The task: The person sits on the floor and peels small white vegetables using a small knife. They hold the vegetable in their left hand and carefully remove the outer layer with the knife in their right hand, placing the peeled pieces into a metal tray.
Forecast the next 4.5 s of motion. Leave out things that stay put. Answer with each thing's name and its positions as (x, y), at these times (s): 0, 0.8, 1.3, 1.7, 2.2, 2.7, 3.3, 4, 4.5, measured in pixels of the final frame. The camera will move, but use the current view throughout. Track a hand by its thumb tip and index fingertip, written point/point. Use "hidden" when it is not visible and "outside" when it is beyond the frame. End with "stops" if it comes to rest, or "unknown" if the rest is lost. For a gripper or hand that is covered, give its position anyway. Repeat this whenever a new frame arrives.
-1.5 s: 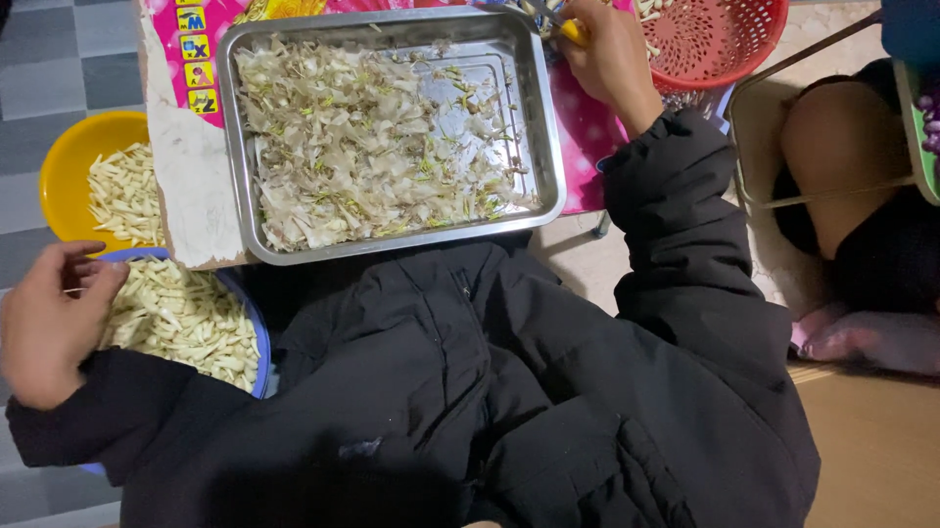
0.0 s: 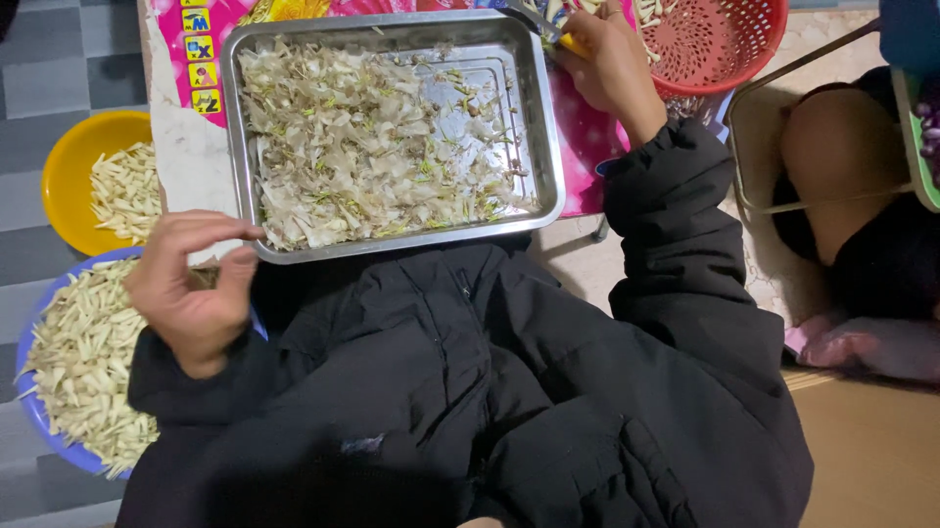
small knife with yellow handle: (543, 28) (452, 114) (410, 178) (394, 187) (390, 193) (386, 190) (391, 195) (408, 195) (417, 173)
small white bulb with papery skin and green tip: hidden (417, 191) (389, 183) (385, 182) (381, 181) (376, 180) (397, 194) (422, 215) (435, 217)
left hand: (249, 238)/(242, 233) (440, 200)/(432, 183) (405, 187)/(389, 179) (400, 185)/(385, 162) (389, 187)/(383, 169) (383, 185)/(375, 173) (406, 194)/(395, 182) (430, 208)/(423, 205) (443, 216)/(431, 206)
right hand: (554, 52)/(565, 38) (425, 188)/(439, 184) (442, 205)/(415, 159) (428, 208)/(402, 163) (422, 210)/(391, 158) (429, 216)/(396, 184) (428, 212)/(407, 190) (448, 223)/(441, 208) (460, 206)/(451, 194)

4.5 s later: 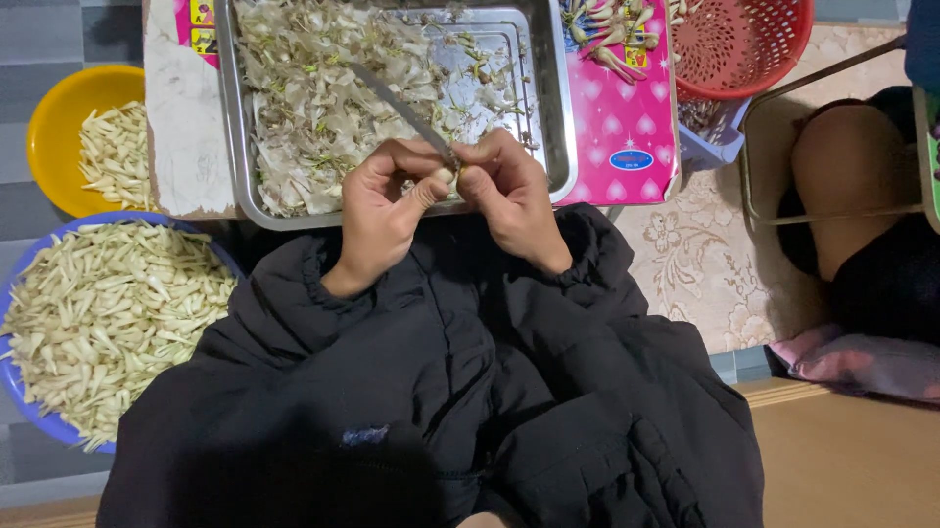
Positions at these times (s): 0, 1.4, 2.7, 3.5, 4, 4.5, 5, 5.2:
small knife with yellow handle: (425, 129) (473, 136) (416, 145) (453, 111) (417, 147) (419, 145) (470, 139) (443, 143)
small white bulb with papery skin and green tip: (441, 177) (424, 172) (405, 124) (421, 137) (405, 124) (424, 132) (426, 146) (422, 145)
left hand: (450, 177)/(437, 166) (448, 183)/(435, 145) (407, 134)/(407, 109) (426, 152)/(423, 117) (411, 138)/(406, 112) (435, 143)/(428, 117) (452, 156)/(430, 125) (449, 154)/(428, 142)
right hand: (469, 169)/(461, 156) (504, 177)/(466, 133) (445, 168)/(422, 126) (475, 142)/(452, 98) (446, 166)/(428, 118) (453, 173)/(430, 140) (488, 159)/(454, 128) (479, 166)/(446, 143)

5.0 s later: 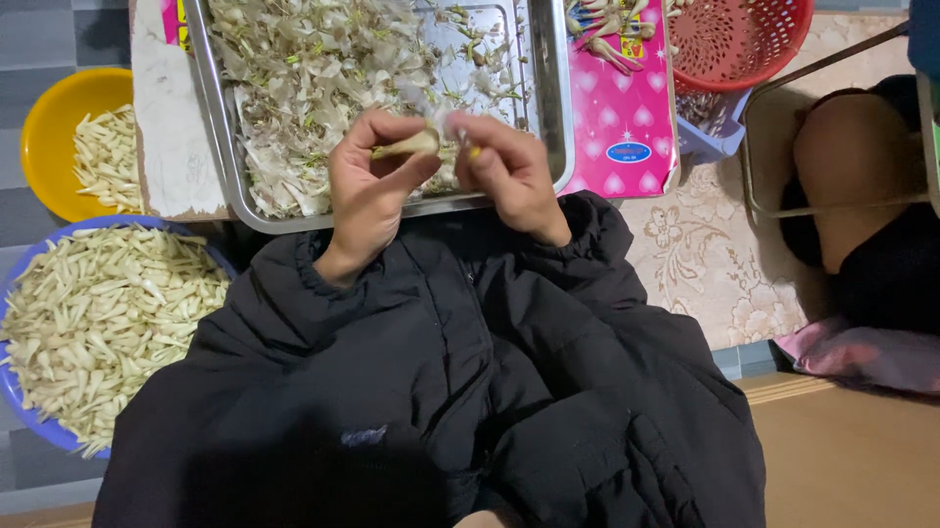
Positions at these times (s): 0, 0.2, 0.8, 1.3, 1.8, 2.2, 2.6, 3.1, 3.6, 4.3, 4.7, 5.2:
small knife with yellow handle: (458, 135) (431, 140) (427, 152) (414, 160) (419, 150) (566, 294) (564, 292) (559, 288) (409, 197) (388, 209) (390, 204) (425, 133)
small white bulb with papery skin and green tip: (414, 144) (410, 143) (406, 152) (414, 143) (419, 145) hidden hidden hidden hidden (393, 202) (392, 207) (359, 200)
left hand: (441, 153)/(419, 122) (438, 151)/(416, 139) (417, 138)/(417, 127) (417, 136)/(423, 133) (427, 143)/(413, 158) (568, 294)/(568, 281) (568, 290)/(560, 284) (555, 281)/(550, 274) (402, 193)/(394, 178) (385, 201)/(385, 188) (398, 202)/(392, 193) (383, 198)/(385, 187)
right hand: (477, 155)/(442, 124) (468, 162)/(435, 139) (462, 169)/(441, 116) (444, 175)/(420, 113) (448, 171)/(437, 123) (593, 318)/(581, 278) (589, 312)/(571, 275) (580, 306)/(564, 270) (435, 215)/(411, 177) (412, 227)/(390, 190) (426, 219)/(415, 194) (445, 177)/(426, 159)

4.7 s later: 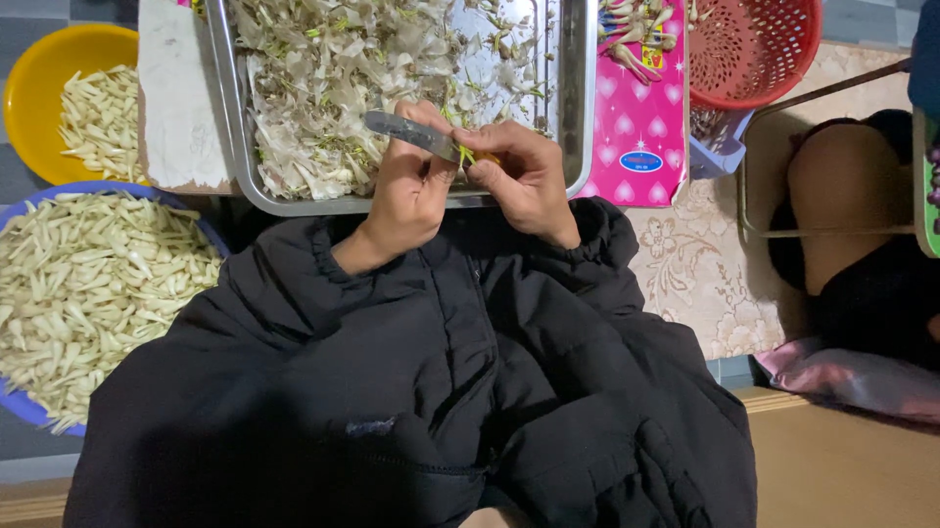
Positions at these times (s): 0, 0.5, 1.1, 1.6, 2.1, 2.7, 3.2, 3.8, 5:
small knife with yellow handle: (436, 144) (486, 66) (425, 156) (421, 125) (412, 143) (399, 141) (428, 146) (421, 139) (493, 42)
small white bulb with papery skin and green tip: (442, 144) (411, 131) (414, 136) (386, 122) (354, 107) (359, 107) (369, 99) (385, 102) (432, 89)
left hand: (450, 138)/(443, 129) (438, 129)/(439, 121) (412, 123)/(424, 120) (400, 116)/(423, 84) (354, 102)/(355, 64) (365, 115)/(359, 60) (371, 102)/(369, 49) (392, 115)/(383, 48) (432, 99)/(431, 71)
right hand: (473, 163)/(464, 136) (498, 119)/(485, 94) (452, 171)/(439, 108) (458, 147)/(441, 82) (458, 180)/(429, 124) (456, 192)/(410, 156) (490, 205)/(445, 165) (473, 193)/(431, 152) (441, 103)/(449, 90)

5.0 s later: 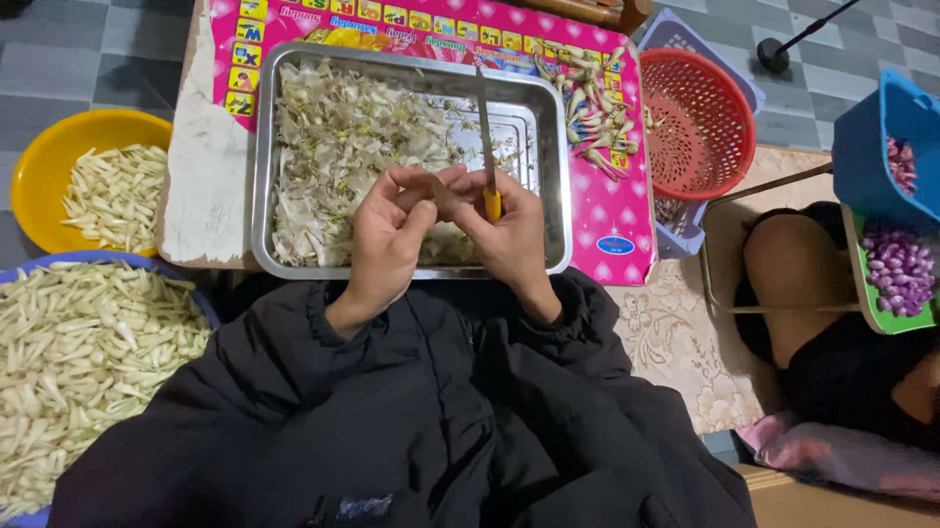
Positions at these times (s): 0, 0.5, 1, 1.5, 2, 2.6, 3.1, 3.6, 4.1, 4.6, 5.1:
small knife with yellow handle: (488, 155) (477, 213) (529, 189) (505, 201) (490, 210) (501, 217) (493, 240) (478, 244) (474, 265) (491, 249) (471, 258)
small white bulb with papery skin and green tip: (438, 189) (446, 213) (461, 217) (455, 211) (444, 218) (453, 221) (453, 229) (449, 237) stops
left hand: (438, 198)/(437, 177) (447, 207)/(445, 205) (461, 217)/(457, 206) (456, 216)/(450, 208) (442, 218)/(438, 215) (443, 220)/(438, 219) (444, 227)/(443, 231) (460, 230)/(453, 235) (445, 234)/(450, 240) (459, 231)/(456, 234) (446, 231)/(446, 233)
right hand: (443, 199)/(451, 190) (456, 223)/(464, 214) (468, 220)/(477, 208) (457, 221)/(461, 206) (452, 222)/(451, 212) (457, 221)/(459, 216) (464, 232)/(460, 225) (458, 238)/(461, 227) (463, 238)/(455, 232) stops

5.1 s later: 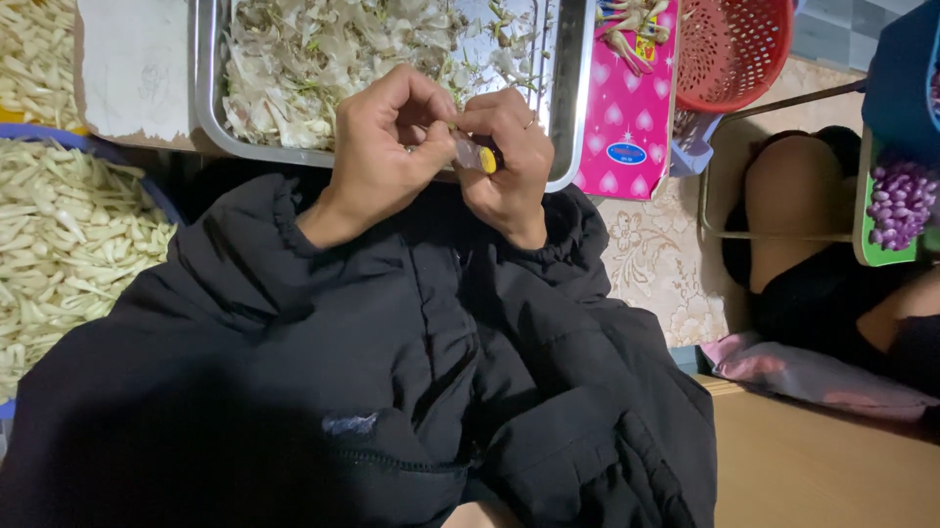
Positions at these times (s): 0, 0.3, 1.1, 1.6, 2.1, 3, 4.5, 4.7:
small knife with yellow handle: (474, 155) (472, 157) (519, 110) (498, 140) (535, 92) (460, 145) (463, 142) (455, 140)
small white bulb with papery skin and green tip: (445, 129) (444, 123) (468, 120) (458, 124) (445, 81) (412, 50) (420, 58) (411, 55)
left hand: (445, 119)/(445, 121) (443, 121)/(441, 120) (457, 125)/(468, 106) (454, 117)/(457, 116) (453, 92)/(442, 88) (420, 71)/(415, 40) (429, 89)/(417, 57) (430, 87)/(406, 53)
right hand: (456, 128)/(460, 128) (453, 126)/(458, 129) (471, 118)/(479, 126) (468, 117)/(467, 120) (496, 108)/(498, 47) (477, 208)/(482, 152) (495, 211)/(485, 154) (481, 208)/(476, 158)

